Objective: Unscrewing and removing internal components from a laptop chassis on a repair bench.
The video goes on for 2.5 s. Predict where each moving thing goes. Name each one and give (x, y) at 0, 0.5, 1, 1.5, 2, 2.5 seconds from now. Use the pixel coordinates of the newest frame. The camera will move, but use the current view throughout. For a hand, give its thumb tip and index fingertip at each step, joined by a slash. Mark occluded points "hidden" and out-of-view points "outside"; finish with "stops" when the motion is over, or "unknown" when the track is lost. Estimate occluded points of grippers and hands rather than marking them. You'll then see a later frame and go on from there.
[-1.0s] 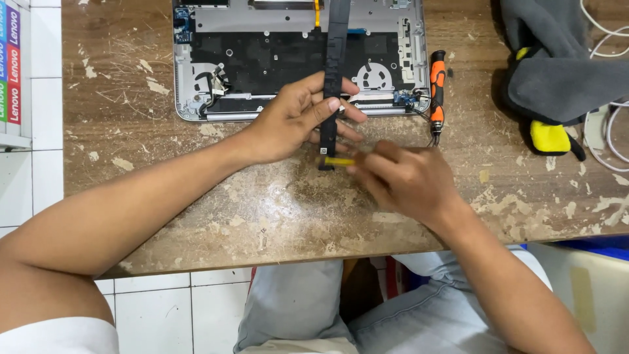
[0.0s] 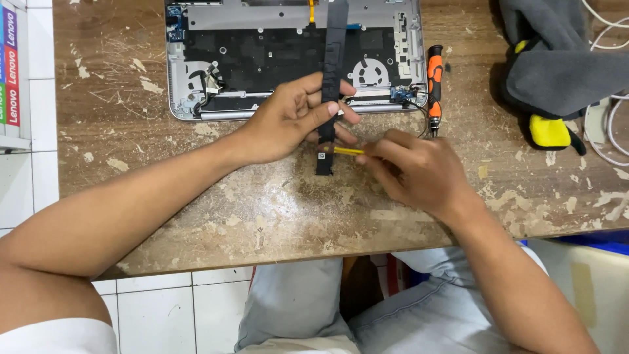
small yellow-handled brush: (352, 151) (351, 159) (353, 156) (354, 146) (355, 171) (358, 151)
left hand: (334, 105)/(353, 91) (335, 105)/(354, 91) (335, 106)/(355, 91) (335, 105)/(353, 92) (329, 99)/(341, 97) (329, 105)/(336, 111)

